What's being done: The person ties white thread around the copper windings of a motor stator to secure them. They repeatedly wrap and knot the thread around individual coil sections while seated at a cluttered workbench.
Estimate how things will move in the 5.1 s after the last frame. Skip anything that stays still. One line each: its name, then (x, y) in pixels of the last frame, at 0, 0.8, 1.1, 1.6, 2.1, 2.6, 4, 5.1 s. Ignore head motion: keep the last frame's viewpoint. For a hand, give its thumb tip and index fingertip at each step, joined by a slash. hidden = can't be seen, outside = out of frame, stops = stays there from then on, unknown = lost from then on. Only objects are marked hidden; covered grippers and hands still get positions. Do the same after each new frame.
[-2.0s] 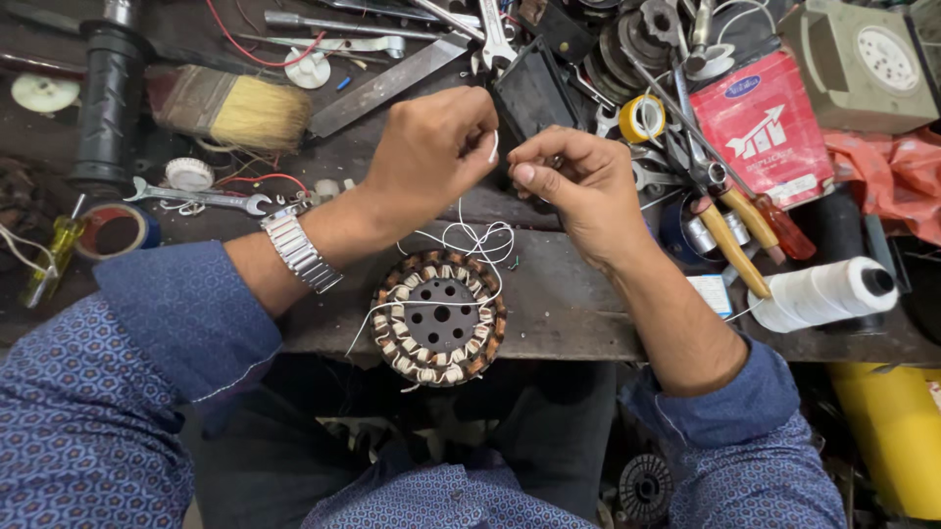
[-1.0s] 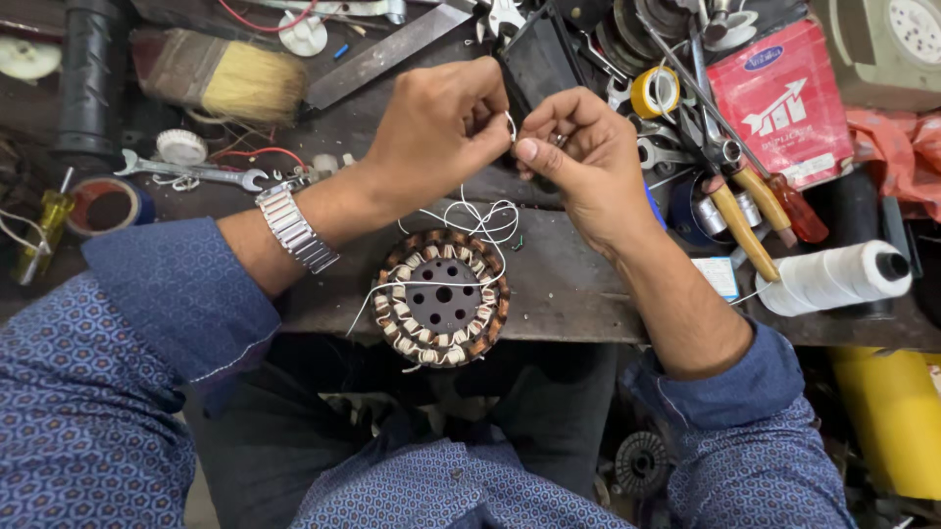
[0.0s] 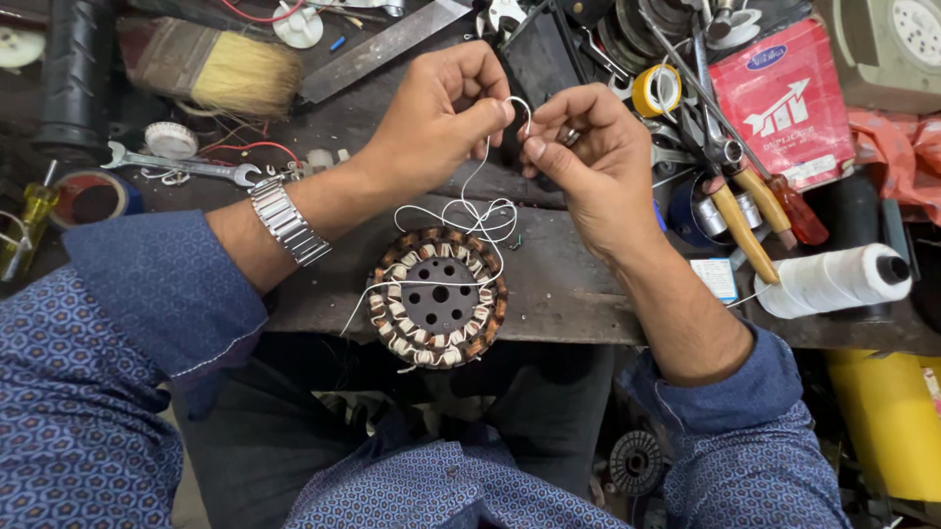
length of white thread: (478, 220) (481, 220) (479, 220) (479, 221) (445, 213) (441, 219) stops
left hand: (510, 104)/(498, 112) (524, 138)/(514, 137) (525, 141)/(516, 142) (530, 157)/(521, 161) (513, 114)/(503, 101) (527, 140)/(508, 126) (522, 145)/(500, 130) (522, 144)/(512, 129)
right hand: (534, 141)/(544, 117) (541, 128)/(545, 115) (550, 124)/(552, 122) (561, 145)/(566, 143) (536, 127)/(536, 112) (518, 156)/(517, 147) (537, 125)/(529, 129) (545, 127)/(555, 118)

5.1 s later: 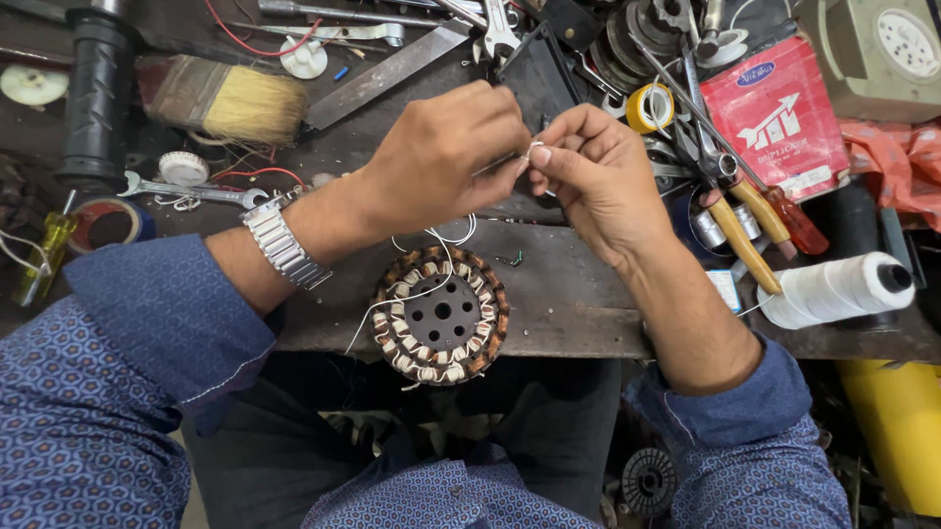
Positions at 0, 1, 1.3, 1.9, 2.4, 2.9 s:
length of white thread: (444, 241) (442, 237) (447, 239) (445, 223) stops
left hand: (518, 164)/(508, 151) (518, 158)/(511, 154) (529, 173)/(526, 174) (520, 137)/(523, 149) (516, 151)/(519, 152) (504, 130)/(504, 134)

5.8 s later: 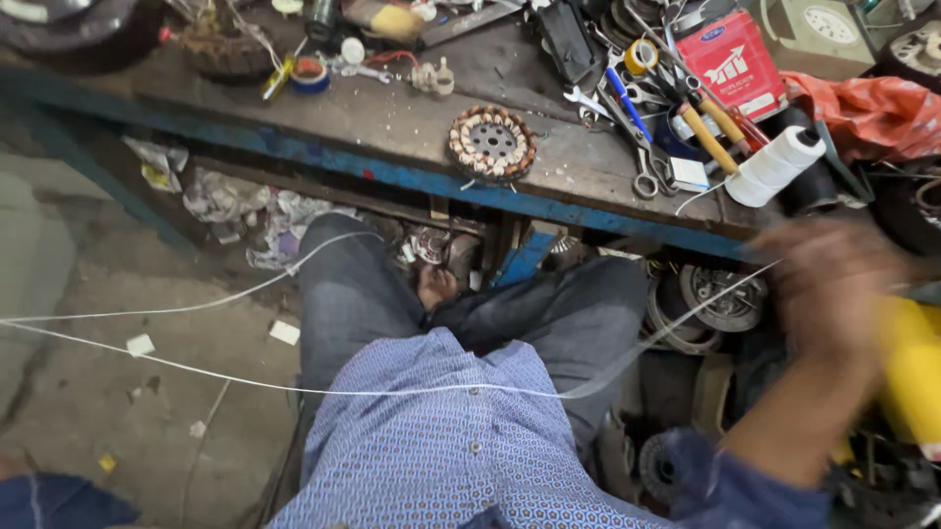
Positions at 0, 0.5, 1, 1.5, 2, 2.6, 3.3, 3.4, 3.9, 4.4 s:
length of white thread: (279, 386) (376, 253) (395, 279) (394, 294) (392, 276) (388, 248) (465, 237) (464, 236) (458, 252) (467, 267)
right hand: (780, 259)/(764, 259) (766, 38)/(784, 33) (554, 356)/(553, 343) (582, 394)/(580, 380) (554, 294)/(555, 292) (503, 255)/(507, 245) (546, 197)/(552, 193) (542, 193)/(548, 190) (537, 189)/(536, 195) (529, 196)/(526, 199)

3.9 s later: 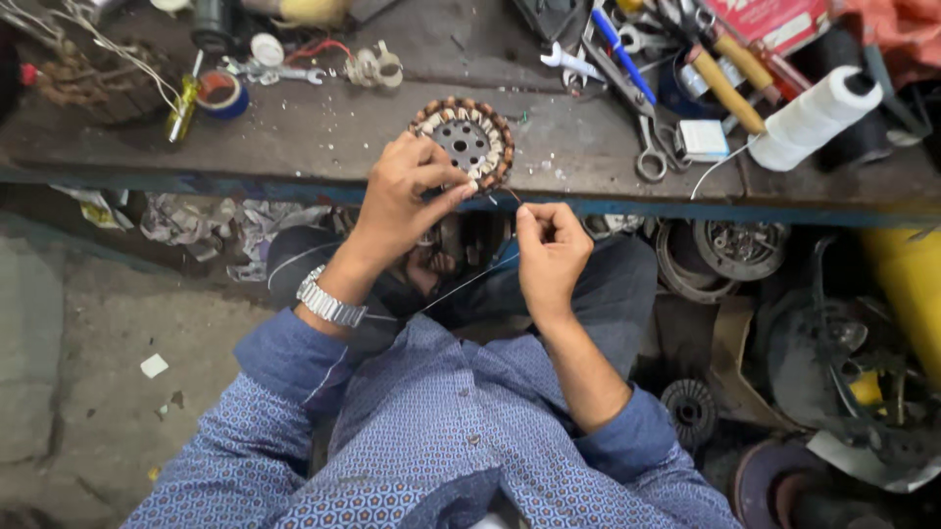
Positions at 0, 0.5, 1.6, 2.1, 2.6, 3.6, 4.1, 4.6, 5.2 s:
length of white thread: (441, 298) (455, 310) (437, 289) (446, 298) (445, 264) (463, 245) (469, 243) (468, 243) (470, 251)
left hand: (470, 191)/(463, 179) (468, 195)/(461, 183) (469, 194)/(466, 182) (469, 195)/(466, 179) (480, 183)/(476, 173) (477, 175)/(475, 165) (480, 162)/(472, 155) (480, 168)/(471, 167) (493, 198)/(495, 180)
right hand: (523, 208)/(522, 214) (514, 214)/(511, 217) (509, 210)/(512, 209) (513, 203)/(512, 189) (498, 179)/(502, 152) (546, 183)/(553, 162) (560, 236)/(560, 233) (543, 250)/(544, 248) (497, 202)/(494, 195)

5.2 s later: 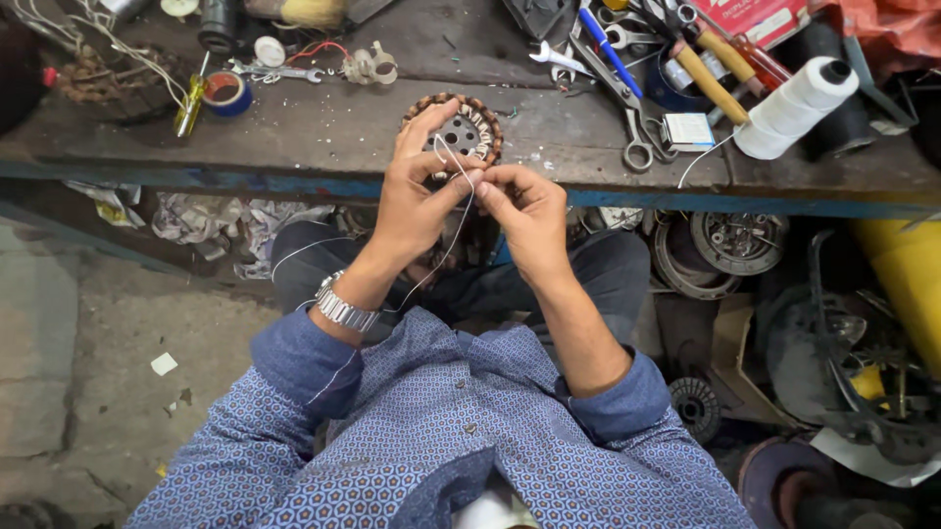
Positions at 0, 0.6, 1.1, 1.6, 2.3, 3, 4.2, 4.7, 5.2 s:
length of white thread: (457, 232) (434, 223) (454, 154) (452, 220) (453, 222) (445, 230) stops
left hand: (477, 180)/(479, 163) (453, 161)/(445, 159) (463, 161)/(454, 163) (465, 161)/(459, 157) (467, 160)/(462, 155) (472, 162)/(463, 163) (473, 161)/(462, 155) stops
right hand: (482, 186)/(480, 180) (491, 175)/(492, 179) (532, 196)/(531, 200) (533, 203)/(533, 207) (523, 208)/(524, 211) (490, 204)/(494, 201) (481, 192)/(490, 186) (479, 190)/(479, 189) (493, 186)/(498, 192)

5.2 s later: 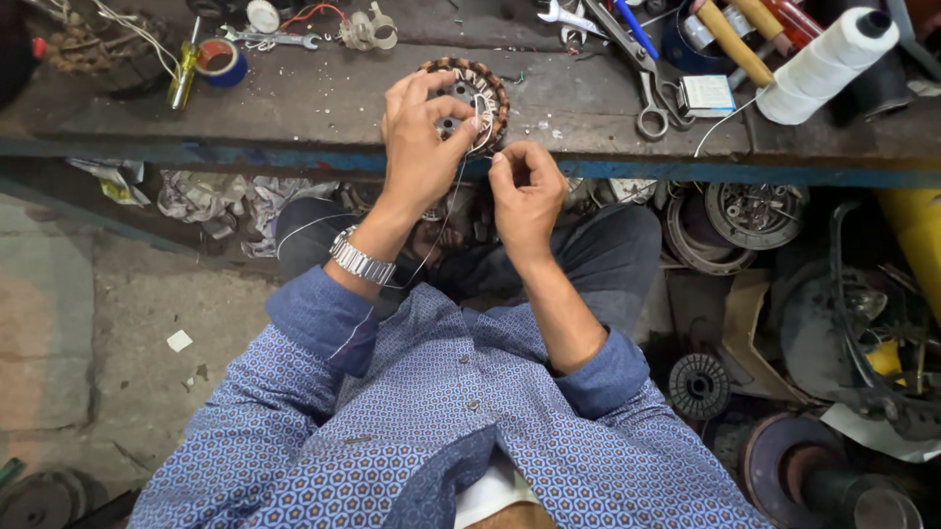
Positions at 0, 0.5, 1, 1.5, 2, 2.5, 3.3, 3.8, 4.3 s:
length of white thread: (450, 206) (483, 136) (444, 206) (444, 180) (517, 201) (429, 256) (292, 227) (332, 205) (363, 243)
left hand: (476, 125)/(469, 122) (481, 129)/(473, 120) (403, 74)/(408, 78) (367, 130)/(354, 128) (508, 225)/(519, 214) (423, 300)/(442, 311) (70, 333)/(107, 296) (238, 293)/(237, 282) (240, 353)/(215, 369)
right hand: (498, 156)/(503, 162) (492, 167)/(498, 167) (514, 173)/(519, 177) (595, 188)/(606, 191) (927, 143)/(838, 94) unknown

